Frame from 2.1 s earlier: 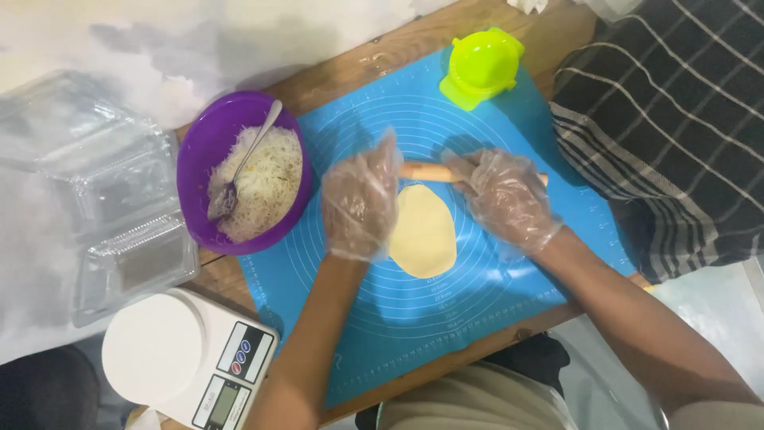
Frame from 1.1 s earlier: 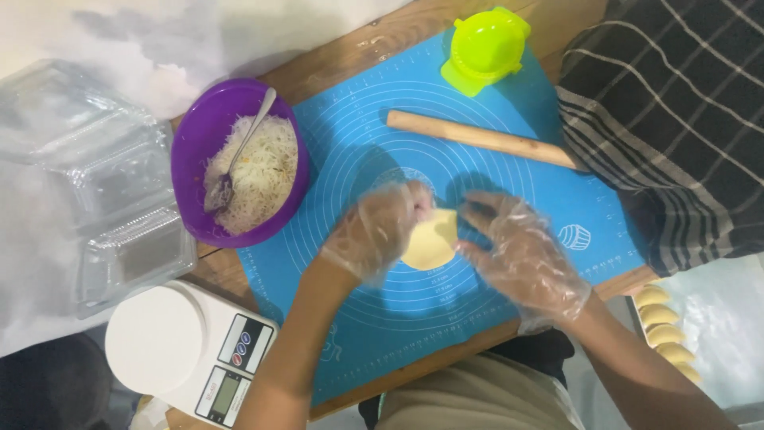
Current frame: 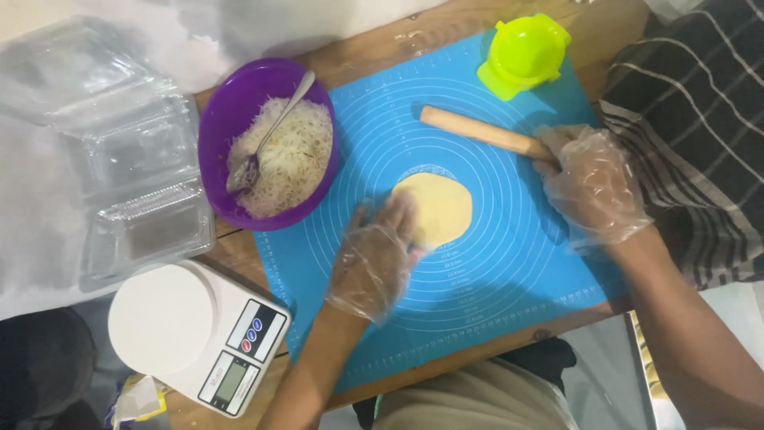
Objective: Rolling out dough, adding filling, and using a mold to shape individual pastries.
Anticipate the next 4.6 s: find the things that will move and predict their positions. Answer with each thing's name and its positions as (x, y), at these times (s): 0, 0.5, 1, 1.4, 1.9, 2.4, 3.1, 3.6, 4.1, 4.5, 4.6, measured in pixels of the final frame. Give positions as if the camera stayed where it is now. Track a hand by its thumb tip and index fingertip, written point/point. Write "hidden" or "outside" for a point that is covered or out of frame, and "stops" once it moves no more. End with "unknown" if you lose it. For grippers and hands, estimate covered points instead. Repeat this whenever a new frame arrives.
wooden rolling pin: (511, 141) (455, 221) (462, 190) (461, 173) (464, 164) (461, 153) (467, 149) (469, 148) (467, 161) (454, 190) (450, 180)
left hand: (429, 251)/(419, 198) (430, 189)/(411, 138) (441, 138)/(416, 86) (437, 107)/(408, 62) (431, 78)/(401, 39) (427, 59)/(397, 48) (447, 26)/(419, 42) (436, 105)/(406, 111) (431, 159)/(402, 140) (436, 198)/(400, 152) (426, 165)/(386, 126)
right hand: (541, 163)/(540, 133) (473, 234)/(461, 206) (481, 170)/(501, 111) (483, 144)/(505, 87) (490, 124)/(508, 73) (549, 80)/(519, 56) (477, 105)/(500, 50) (547, 125)/(524, 133) (487, 164)/(490, 147) (457, 164)/(463, 114) (455, 143)/(453, 85)

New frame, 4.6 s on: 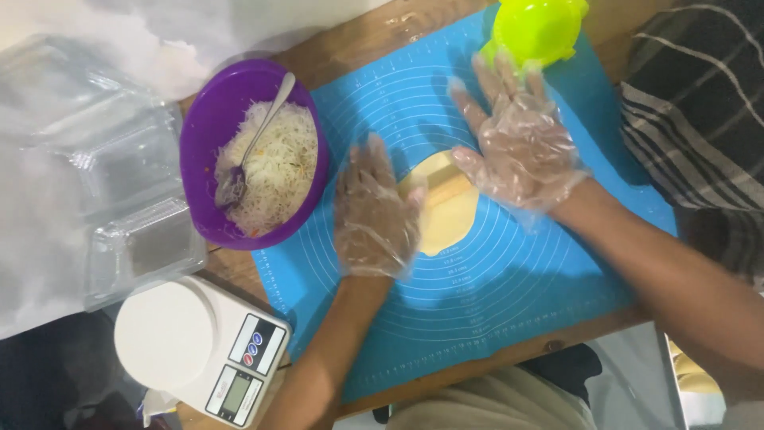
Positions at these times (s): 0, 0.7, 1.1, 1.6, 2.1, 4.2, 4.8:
wooden rolling pin: (446, 190) (426, 157) (421, 147) (430, 152) (430, 163) (500, 221) (480, 256)
left hand: (419, 175)/(373, 134) (353, 126)/(348, 93) (350, 142)/(351, 92) (366, 149)/(354, 103) (374, 133)/(341, 101) (466, 298)/(459, 264) (403, 235)/(414, 262)
right hand: (450, 148)/(447, 81) (418, 83)/(440, 22) (407, 59)/(436, 11) (421, 69)/(436, 12) (450, 87)/(439, 42) (581, 164)/(545, 128) (588, 224)/(588, 239)

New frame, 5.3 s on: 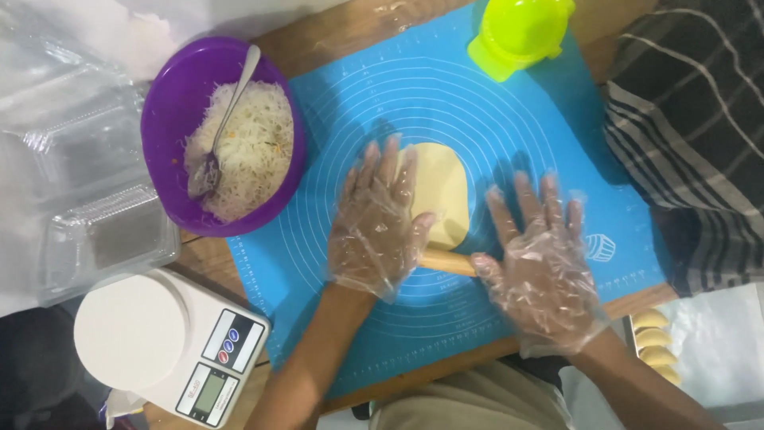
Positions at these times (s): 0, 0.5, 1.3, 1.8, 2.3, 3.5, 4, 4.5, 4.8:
wooden rolling pin: (460, 264) (455, 235) (449, 259) (444, 292) (444, 226) (450, 167) (442, 214) (452, 255) (448, 219)
left hand: (436, 215)/(409, 150) (442, 161)/(405, 99) (421, 208)/(382, 153) (409, 298)/(392, 292) (402, 185)/(377, 134) (400, 76)/(355, 28) (382, 173)/(359, 124) (402, 245)/(364, 200) (403, 180)/(367, 130)
right hand: (473, 256)/(493, 184) (484, 200)/(506, 137) (525, 234)/(489, 183) (514, 282)/(502, 279) (464, 225)/(481, 151) (495, 97)/(521, 20) (551, 143)/(521, 108) (486, 251)/(504, 189) (478, 183)/(489, 130)

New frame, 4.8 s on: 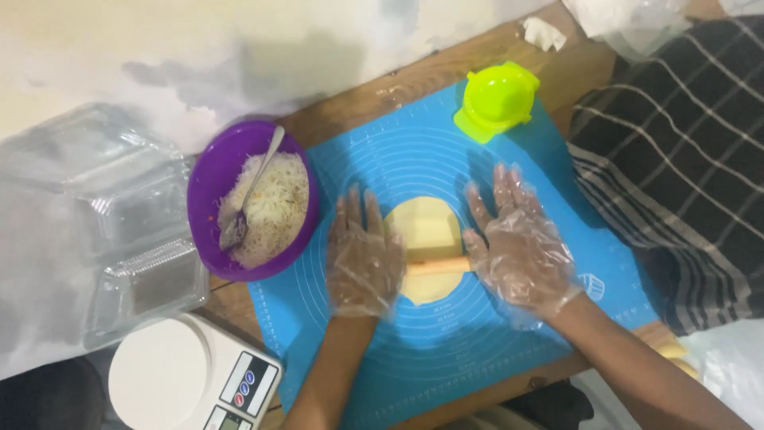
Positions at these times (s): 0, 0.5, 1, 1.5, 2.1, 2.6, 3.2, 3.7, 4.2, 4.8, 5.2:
wooden rolling pin: (439, 264) (438, 214) (435, 224) (430, 204) (433, 195) (432, 211) (434, 191) (436, 186) (437, 189) (448, 193) (450, 173)
left hand: (399, 231)/(368, 190) (390, 143)/(351, 107) (397, 163)/(368, 128) (407, 156)/(374, 115) (402, 132)/(365, 100) (405, 171)/(369, 128) (398, 130)/(358, 97) (398, 131)/(368, 106) (396, 142)/(375, 116) (395, 181)/(383, 157) (368, 179)/(357, 149)
right hand: (462, 232)/(470, 187) (453, 162)/(465, 119) (458, 175)/(466, 137) (449, 179)/(462, 127) (448, 152)/(462, 89) (449, 189)/(459, 130) (448, 152)/(461, 93) (448, 147)/(458, 89) (440, 145)/(456, 96) (428, 214)/(433, 185) (453, 190)/(466, 162)

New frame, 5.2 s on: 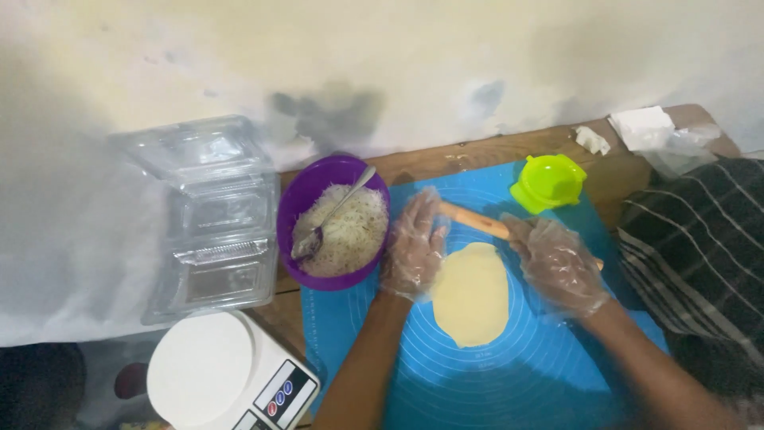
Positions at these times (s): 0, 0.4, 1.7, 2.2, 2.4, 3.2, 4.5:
wooden rolling pin: (511, 234) (507, 308) (521, 258) (504, 333) (501, 326) (495, 274) (517, 357)
left hand: (440, 224)/(436, 197) (436, 231)/(441, 204) (501, 172)/(478, 137) (474, 300)/(452, 251) (470, 302)/(442, 249) (469, 200)/(445, 163) (478, 364)/(457, 305)
right hand: (506, 250)/(523, 229) (509, 316)/(504, 301) (528, 273)/(527, 244) (523, 338)/(507, 310) (511, 335)/(517, 277) (522, 223)/(530, 185) (541, 356)/(540, 303)

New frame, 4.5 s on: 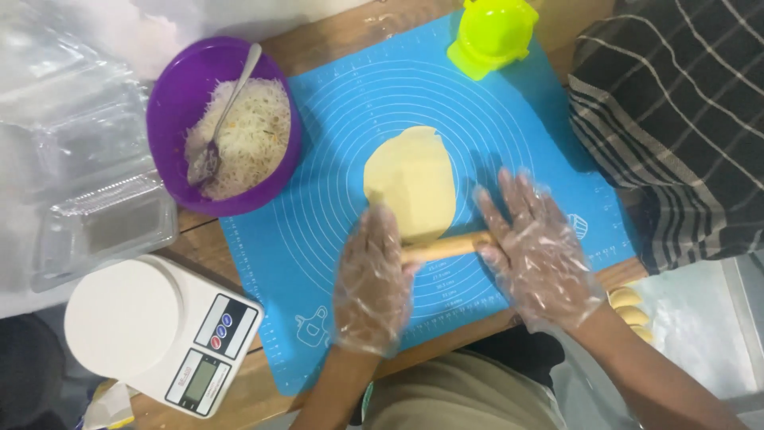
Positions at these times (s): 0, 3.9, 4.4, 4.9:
wooden rolling pin: (454, 246) (437, 206) (442, 237) (444, 236)
left hand: (420, 260)/(387, 202) (329, 155)/(327, 148) (372, 226)/(339, 190) (375, 221)/(338, 186)
right hand: (475, 242)/(472, 183) (520, 169)/(492, 152) (535, 200)/(507, 179) (498, 224)/(491, 178)

